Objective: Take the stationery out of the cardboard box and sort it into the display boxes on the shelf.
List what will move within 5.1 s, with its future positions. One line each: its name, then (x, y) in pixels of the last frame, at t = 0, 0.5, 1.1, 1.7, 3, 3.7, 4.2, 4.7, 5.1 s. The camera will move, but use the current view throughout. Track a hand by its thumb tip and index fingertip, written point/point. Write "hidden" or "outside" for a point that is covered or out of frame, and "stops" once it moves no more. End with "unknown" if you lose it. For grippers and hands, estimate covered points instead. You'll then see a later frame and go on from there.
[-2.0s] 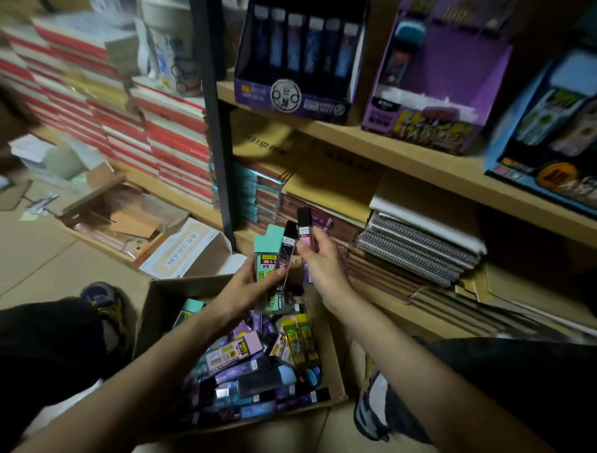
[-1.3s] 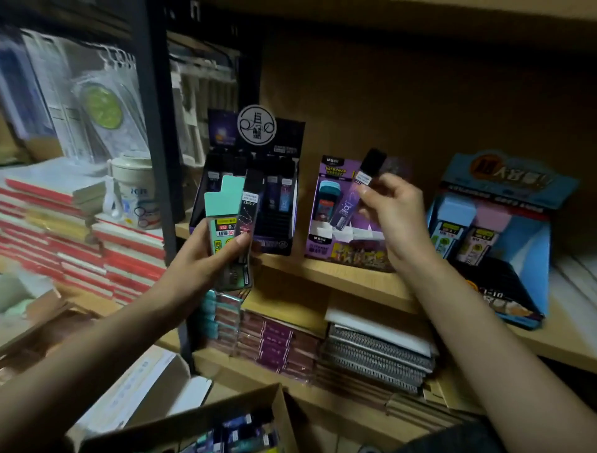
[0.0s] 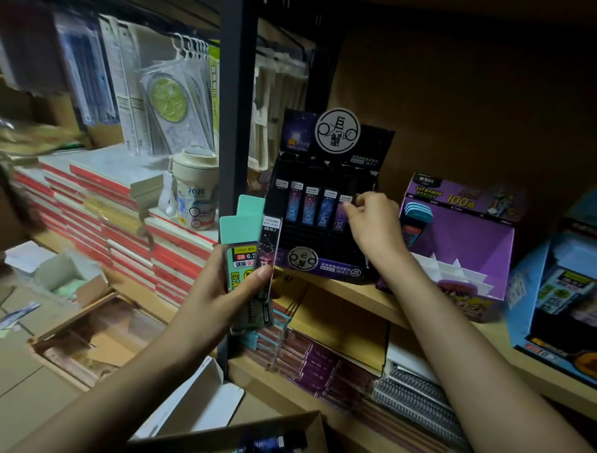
black and red slim lead case: (269, 238) (290, 237) (380, 186) (361, 205) (359, 213) stops
wide mint-green lead case: (243, 266) (267, 266) (263, 264) (263, 264) (331, 286) outside outside outside outside
wide mint-green lead case: (251, 240) (275, 243) (277, 241) (277, 239) (320, 279) (505, 307) (548, 320) (577, 317) (583, 316)
left hand: (261, 275)/(259, 243) (290, 269)/(282, 240) (272, 253)/(276, 238) (270, 253)/(275, 240) (323, 281)/(324, 279) (513, 311)/(509, 303) (553, 322)/(551, 315) (587, 317)/(582, 315) (595, 316)/(589, 314)
right hand: (346, 200)/(351, 206) (295, 233)/(296, 228) (386, 182)/(403, 135) (370, 184)/(367, 166) (344, 257)/(336, 251) outside outside outside outside

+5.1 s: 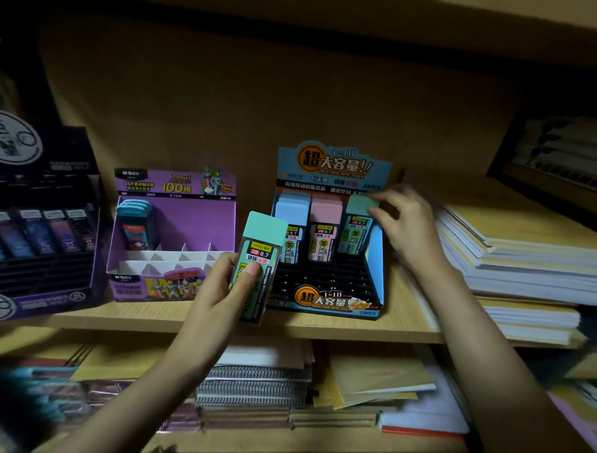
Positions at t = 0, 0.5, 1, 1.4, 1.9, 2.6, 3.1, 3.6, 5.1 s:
wide mint-green lead case: (257, 266) (328, 228) (365, 217) (357, 231) (354, 233) hidden hidden hidden hidden
left hand: (256, 264)/(268, 262) (329, 230)/(336, 229) (306, 305)/(298, 283) (300, 303)/(295, 286) (294, 308)/(294, 286) outside outside outside outside
right hand: (370, 206)/(368, 193) (341, 194)/(335, 185) (372, 200)/(376, 190) (363, 218)/(360, 203) (362, 216)/(356, 203) outside outside outside outside

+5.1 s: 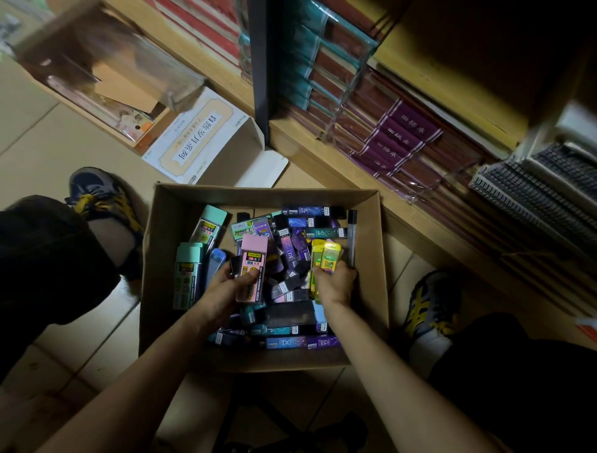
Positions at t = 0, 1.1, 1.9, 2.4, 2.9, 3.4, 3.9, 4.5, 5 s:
yellow lead case: (329, 262) (311, 266) (392, 234) outside hidden hidden hidden hidden hidden
yellow lead case: (317, 266) (304, 264) (360, 225) (430, 145) outside hidden hidden hidden hidden
yellow lead case: hidden (295, 266) (353, 231) (491, 107) hidden hidden hidden hidden hidden
wide pink lead case: (251, 268) (277, 261) (336, 212) (430, 76) hidden hidden hidden hidden hidden
dark green slim lead case with black cap: hidden (283, 315) (352, 315) (398, 276) (585, 127) outside outside outside outside
left hand: (257, 274)/(256, 262) (288, 263)/(294, 255) (366, 212)/(381, 204) (517, 96)/(456, 100) unknown
right hand: (313, 267)/(325, 264) (290, 270)/(299, 250) (369, 211)/(371, 182) (552, 54)/(557, 20) unknown

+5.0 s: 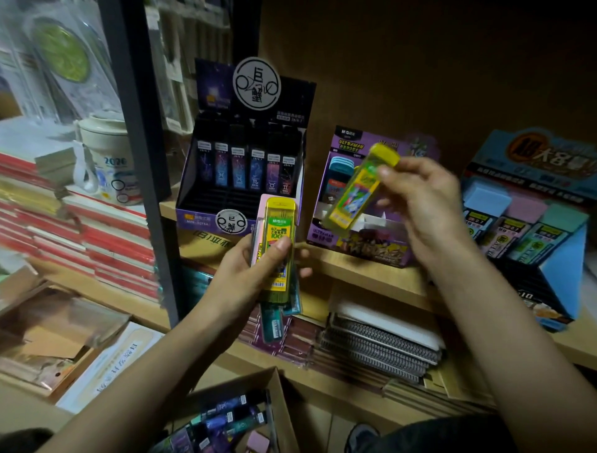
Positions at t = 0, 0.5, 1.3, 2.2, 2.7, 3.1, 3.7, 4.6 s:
yellow lead case: (360, 190) (371, 177) (361, 184) (361, 184) hidden hidden hidden hidden
yellow lead case: (277, 249) (268, 247) (276, 257) (377, 179) (360, 189) stops
wide pink lead case: (261, 241) (252, 238) (263, 248) (274, 255) (276, 256) (274, 257) (329, 224) (546, 231)
teal-blue slim lead case with black cap: (293, 294) (282, 295) (283, 306) (282, 307) (281, 309) (279, 310) (302, 294) (356, 262)
dark green slim lead case with black cap: (271, 318) (260, 315) (259, 325) (258, 323) (258, 325) (255, 326) (279, 305) (339, 284)
left hand: (284, 245)/(294, 236) (274, 242)/(279, 231) (285, 253)/(292, 243) (277, 249)/(288, 244) (278, 252)/(288, 244) (278, 251)/(289, 242) (305, 290)/(304, 253) (357, 262)/(361, 237)
right hand: (376, 169)/(387, 162) (384, 166)/(394, 152) (302, 208)/(307, 217) (390, 167)/(404, 153) (367, 187)/(374, 164) (314, 209)/(313, 218) (351, 199)/(356, 198) (541, 214)/(552, 199)

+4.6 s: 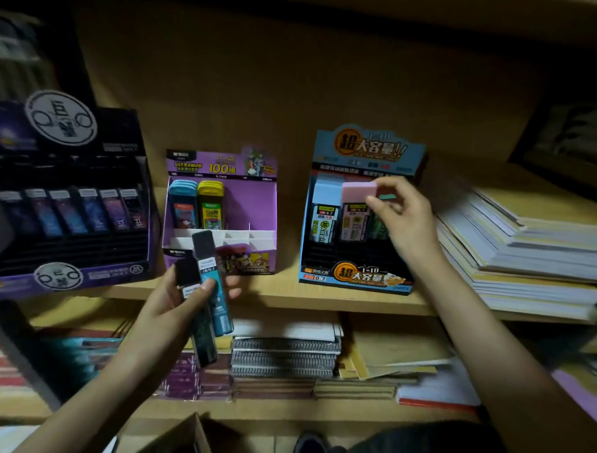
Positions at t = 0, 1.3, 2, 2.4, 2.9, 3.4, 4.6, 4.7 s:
wide pink lead case: (356, 213) (339, 215) hidden hidden hidden hidden hidden hidden
teal-blue slim lead case with black cap: (213, 283) (207, 256) (38, 183) (31, 208) (43, 212) hidden (36, 218) (36, 218)
dark green slim lead case with black cap: (197, 311) (184, 284) outside outside outside outside (55, 215) (58, 217)
left hand: (210, 284)/(216, 256) (194, 261)/(207, 238) outside outside outside outside outside outside
right hand: (367, 197)/(369, 183) (202, 216)/(200, 211) (12, 150)/(7, 141) outside (9, 182)/(27, 193) outside (21, 175)/(19, 160) (19, 172)/(16, 154)

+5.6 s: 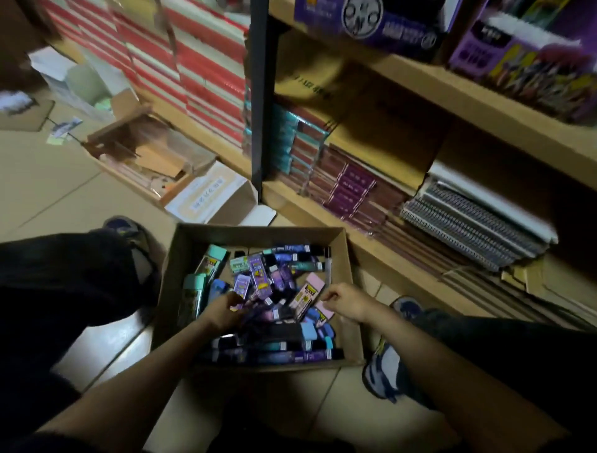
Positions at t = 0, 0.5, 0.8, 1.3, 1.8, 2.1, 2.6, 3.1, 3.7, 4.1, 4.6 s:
purple slim lead case with black cap: hidden hidden hidden (299, 337) (298, 321) (303, 279) (298, 239) (352, 155) outside outside outside
bunch of light-blue, teal and violet lead cases: (283, 333) (277, 337) (282, 337) (266, 319) (257, 297) (255, 270) (266, 210) (270, 112) outside outside outside
left hand: (243, 313)/(238, 306) (274, 356)/(272, 312) (273, 347)/(278, 314) (254, 342)/(256, 306) (256, 315)/(247, 304) (259, 277)/(261, 276) (277, 204)/(284, 207) (276, 101)/(285, 98) outside outside outside
right hand: (324, 306)/(324, 304) (295, 361)/(293, 324) (293, 350)/(297, 325) (296, 354)/(301, 335) (303, 336)/(304, 334) (296, 297)/(298, 286) (285, 250)/(290, 228) (339, 164)/(336, 143) outside outside outside

